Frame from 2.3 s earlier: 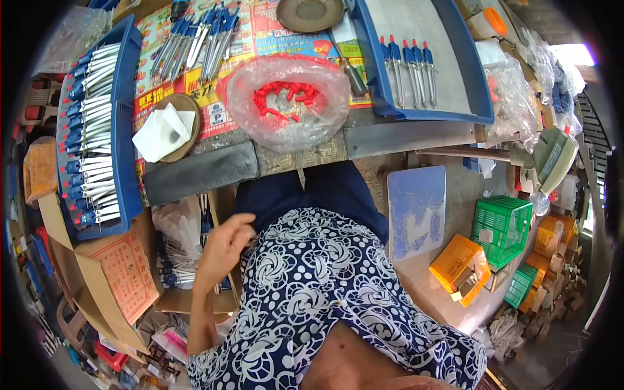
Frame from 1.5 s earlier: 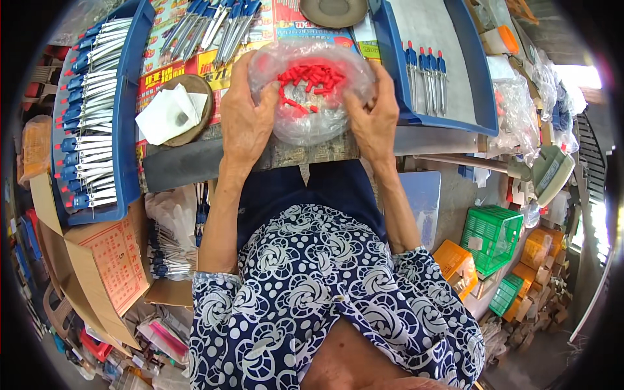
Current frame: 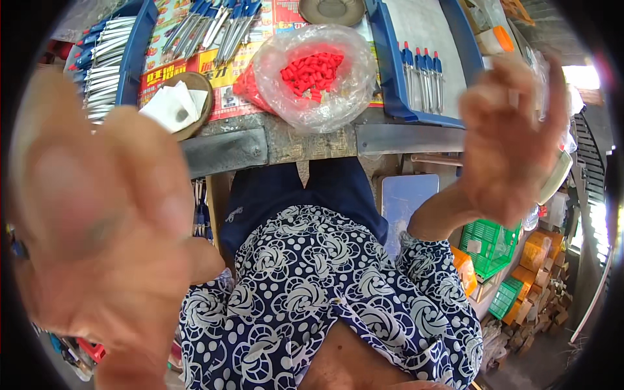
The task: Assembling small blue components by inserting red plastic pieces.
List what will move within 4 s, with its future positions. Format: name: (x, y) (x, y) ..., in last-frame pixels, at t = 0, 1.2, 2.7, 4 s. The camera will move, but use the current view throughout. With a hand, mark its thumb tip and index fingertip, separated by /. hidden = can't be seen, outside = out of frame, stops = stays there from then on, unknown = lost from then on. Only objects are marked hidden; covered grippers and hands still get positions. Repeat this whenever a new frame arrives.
right hand: (550, 182)/(546, 56) (567, 242)/(594, 165) (385, 185)/(387, 159) (308, 195)/(296, 191)

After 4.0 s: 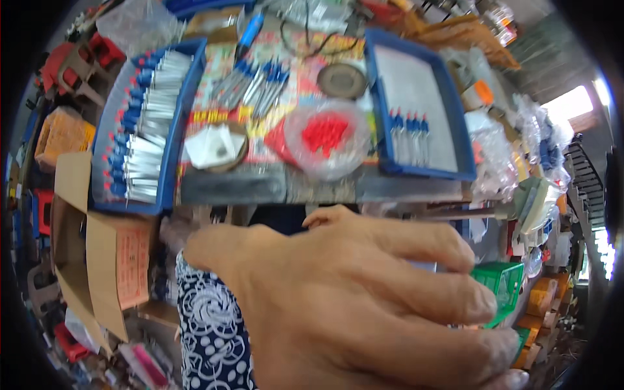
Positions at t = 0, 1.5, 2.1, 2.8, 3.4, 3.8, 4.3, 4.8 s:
clear plastic bag of red pieces: (326, 137) (335, 134) (338, 135) (336, 140) (336, 138) (342, 138) (338, 137) (318, 138)
left hand: (423, 369)/(480, 342) (328, 110)/(320, 97) (324, 107)/(317, 90) (330, 113)/(325, 102) (334, 116)/(329, 107) (336, 113)/(331, 103) (323, 113)/(326, 92) (293, 113)/(297, 90)
right hand: (315, 232)/(305, 228) (313, 232)/(319, 226) (318, 232)/(319, 226) (355, 200)/(347, 181) (354, 128)/(369, 102) (354, 123)/(364, 98) (364, 116)/(358, 94) (348, 112)/(342, 90)

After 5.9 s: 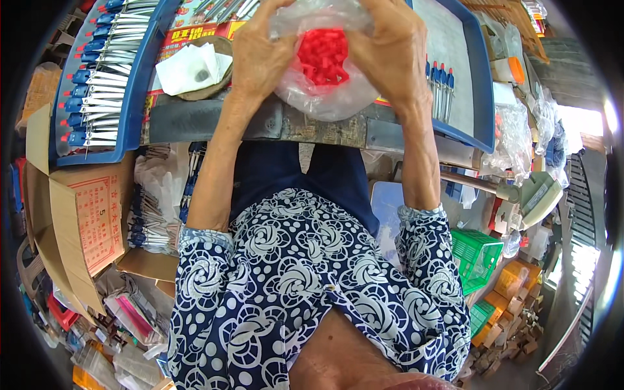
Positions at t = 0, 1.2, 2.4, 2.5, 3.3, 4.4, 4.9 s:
clear plastic bag of red pieces: (325, 60) (343, 70) (342, 56) (342, 54) (369, 52) (351, 47) (350, 48)
left hand: (300, 27)/outside (352, 11)/(346, 6) (343, 12)/outside (339, 4)/outside (343, 18)/outside (350, 1)/outside outside
right hand: (373, 25)/outside (359, 18)/(354, 5) outside (369, 10)/outside (414, 35)/outside (387, 10)/outside (385, 6)/outside

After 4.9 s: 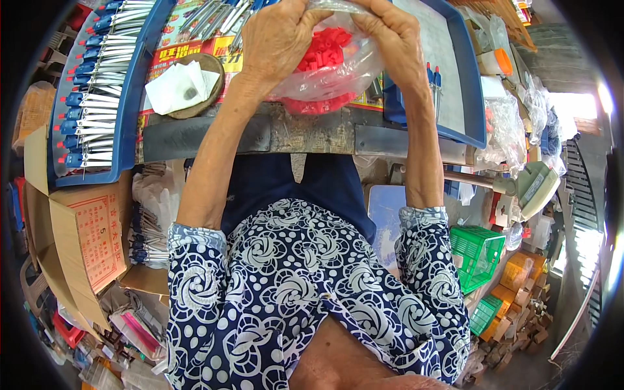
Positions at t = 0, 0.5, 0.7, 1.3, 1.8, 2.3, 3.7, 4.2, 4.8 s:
clear plastic bag of red pieces: (330, 57) (323, 63) (317, 61) (319, 70) (331, 67) (335, 59) (327, 69) (323, 67) (322, 70)
left hand: (329, 5)/outside (332, 4)/(332, 9) (326, 3)/(325, 10) (331, 3)/(330, 8) (320, 37)/(312, 9) (319, 30)/outside (323, 25)/(327, 19) (321, 63)/(305, 17) (299, 69)/(300, 13)
right hand: (360, 10)/outside (353, 17)/(334, 5) (349, 18)/(335, 5) (331, 35)/(337, 9) (347, 34)/(354, 38) (371, 32)/(373, 41) (363, 66)/(375, 43) (344, 55)/(367, 24) (356, 49)/(362, 30)

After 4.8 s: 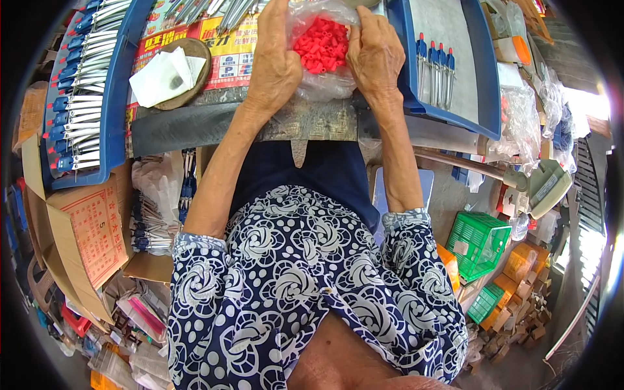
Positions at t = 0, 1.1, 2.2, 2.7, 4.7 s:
clear plastic bag of red pieces: (321, 49) (339, 45) stops
left hand: (292, 49)/outside (314, 65)/(300, 12) outside outside (166, 92)/(171, 86)
right hand: (359, 25)/(366, 4) (329, 82)/(324, 68) (364, 136)/(364, 126) (361, 125)/(361, 116) (358, 126)/(357, 119)

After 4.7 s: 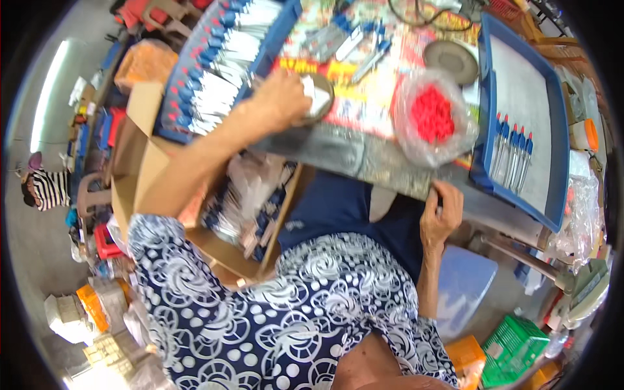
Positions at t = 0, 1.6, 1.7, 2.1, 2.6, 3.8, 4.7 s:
blue-headed metal drawing compass: hidden hidden hidden (276, 90) (299, 81) (380, 136) (372, 145)
left hand: (291, 109)/(296, 106) (285, 106)/(288, 104) (278, 105)/(283, 102) (270, 100)/(277, 84) (299, 91)/(303, 76) (392, 119)/(394, 107) (377, 133)/(383, 129)

